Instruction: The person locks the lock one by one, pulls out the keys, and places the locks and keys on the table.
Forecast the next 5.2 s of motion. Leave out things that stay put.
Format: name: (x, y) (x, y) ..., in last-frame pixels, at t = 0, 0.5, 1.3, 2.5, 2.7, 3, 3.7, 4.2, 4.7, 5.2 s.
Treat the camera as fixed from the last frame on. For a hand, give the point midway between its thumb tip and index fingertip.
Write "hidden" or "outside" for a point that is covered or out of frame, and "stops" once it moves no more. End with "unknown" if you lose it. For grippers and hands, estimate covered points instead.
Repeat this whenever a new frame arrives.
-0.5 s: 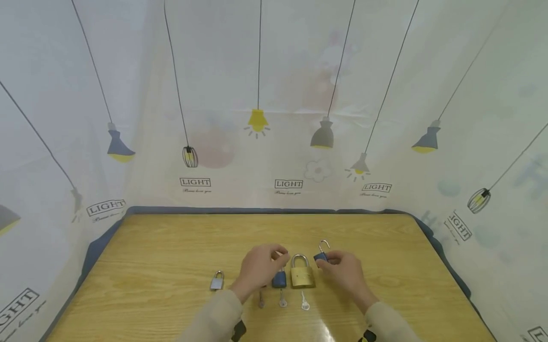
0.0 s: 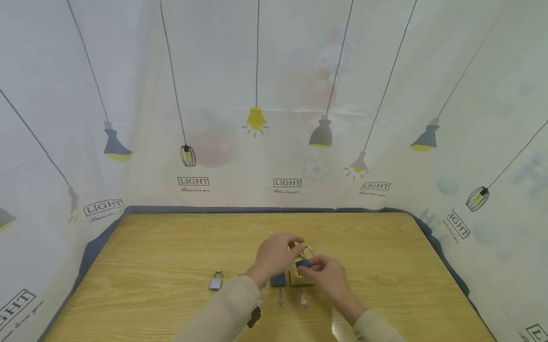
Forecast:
small blue padlock: (302, 263) (294, 268) (289, 270) (290, 272) (291, 273) (291, 272) (291, 270) (295, 264) stops
left hand: (304, 241) (301, 247) (288, 250) (290, 253) (291, 254) (292, 256) (287, 253) (291, 274) stops
right hand: (301, 262) (290, 268) (286, 268) (287, 269) (287, 270) (287, 268) (289, 264) (293, 259) stops

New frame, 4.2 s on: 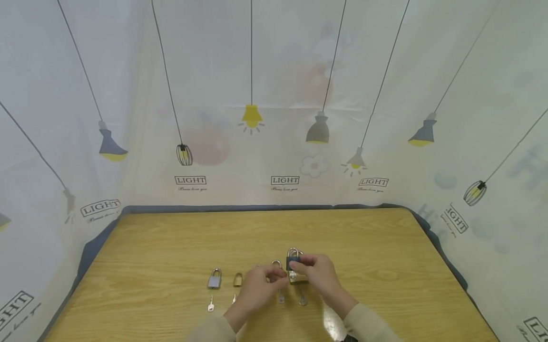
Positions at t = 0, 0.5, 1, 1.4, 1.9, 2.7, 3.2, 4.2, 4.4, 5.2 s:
small blue padlock: (293, 261) (293, 261) (293, 261) (292, 262) (292, 260) (297, 256) (318, 261) (325, 270) stops
small silver key: (293, 276) (293, 275) (293, 276) (292, 275) (291, 275) (297, 280) (306, 285) (320, 290) (326, 292) (330, 291)
left hand: (289, 272) (293, 271) (293, 271) (293, 272) (292, 274) (298, 281) (306, 285) (320, 291) (325, 294) (329, 294)
right hand: (291, 257) (290, 258) (290, 258) (289, 259) (289, 256) (297, 250) (319, 254) (329, 267) (331, 265) (338, 258)

